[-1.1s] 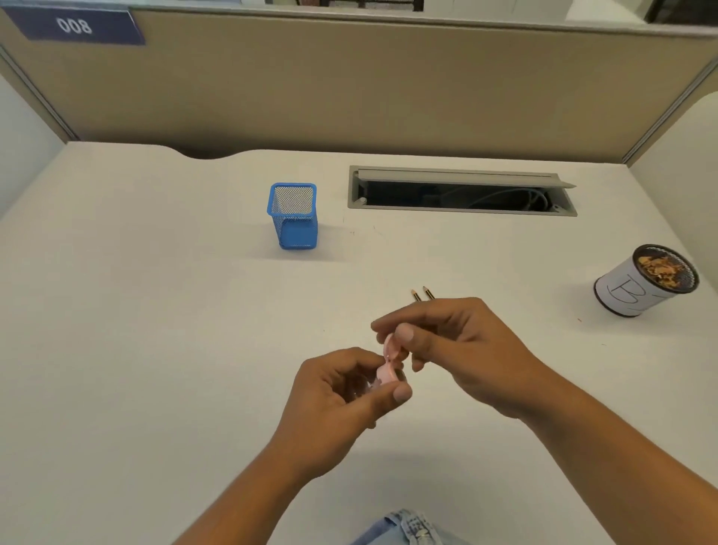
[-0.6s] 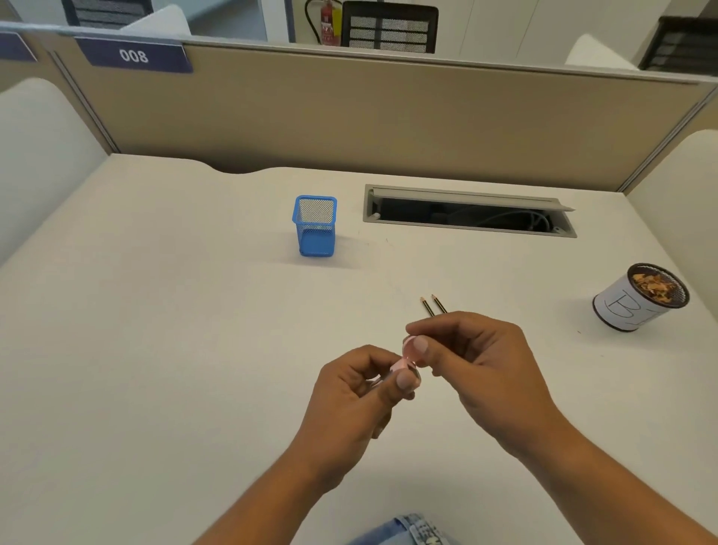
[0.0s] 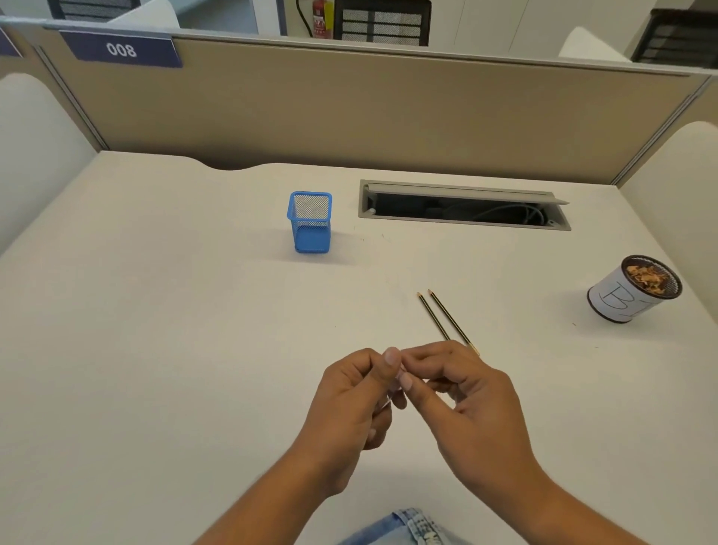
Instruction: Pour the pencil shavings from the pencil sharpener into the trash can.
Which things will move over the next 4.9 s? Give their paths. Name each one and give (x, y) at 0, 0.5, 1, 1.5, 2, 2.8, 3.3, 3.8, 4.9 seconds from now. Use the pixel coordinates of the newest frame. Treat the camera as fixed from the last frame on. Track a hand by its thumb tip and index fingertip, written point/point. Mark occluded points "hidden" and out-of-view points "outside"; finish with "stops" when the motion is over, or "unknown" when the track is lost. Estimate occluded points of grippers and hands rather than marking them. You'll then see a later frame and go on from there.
clear sharpener container: hidden hidden hidden hidden (553, 314) (546, 288) (630, 267) (644, 261) (485, 343)
pink sharpener cap: (399, 373) (427, 348) (490, 326) (548, 306) (597, 299) (593, 297) (566, 334) (562, 335) (558, 333)
left hand: (393, 347)/(405, 383) (426, 397)/(429, 358) (438, 359)/(438, 374) (537, 313)/(550, 335) (597, 311)/(581, 321) (568, 293)/(570, 274) (649, 273)/(648, 250) (653, 267)/(663, 258) (504, 357)/(504, 331)
right hand: (401, 369)/(396, 367) (414, 346)/(419, 341) (455, 322)/(463, 358) (528, 297)/(535, 309) (589, 297)/(585, 283) (589, 295)/(589, 289) (563, 332)/(566, 322) (562, 333)/(562, 327) (552, 347)/(555, 317)

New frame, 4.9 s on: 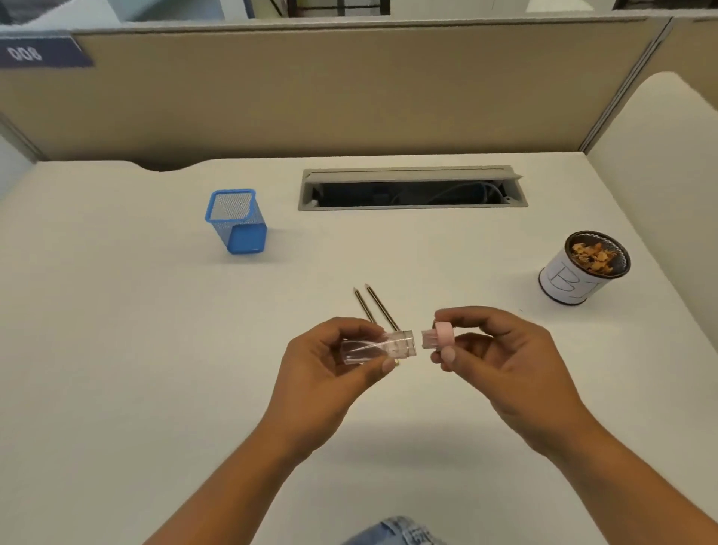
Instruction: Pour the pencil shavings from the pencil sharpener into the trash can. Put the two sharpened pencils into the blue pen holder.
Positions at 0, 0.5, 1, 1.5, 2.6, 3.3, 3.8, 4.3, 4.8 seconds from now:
clear sharpener container: (379, 347) (296, 378) (287, 377) (297, 371) (332, 377) stops
pink sharpener cap: (441, 336) (333, 371) (317, 375) (333, 364) (345, 369) stops
black and gold pencil: (367, 311) (367, 311) (367, 311) (367, 311) (367, 311) (380, 332) (363, 320) (283, 226) (179, 169)
black and gold pencil: (386, 314) (386, 314) (386, 314) (386, 314) (386, 314) (386, 310) (395, 303) (347, 240) (253, 153)
left hand: (389, 364)/(384, 337) (265, 406)/(268, 368) (249, 391)/(264, 368) (274, 378)/(280, 358) (326, 338)/(313, 332) (364, 296)/(353, 300) (367, 285)/(357, 290) (283, 196)/(275, 194) (183, 170)/(178, 172)
right hand: (437, 351)/(436, 319) (309, 394)/(290, 362) (287, 395)/(275, 364) (311, 385)/(302, 360) (376, 320)/(382, 308) (394, 315)/(394, 307) (394, 309)/(392, 301) (338, 244)/(350, 197) (246, 160)/(248, 137)

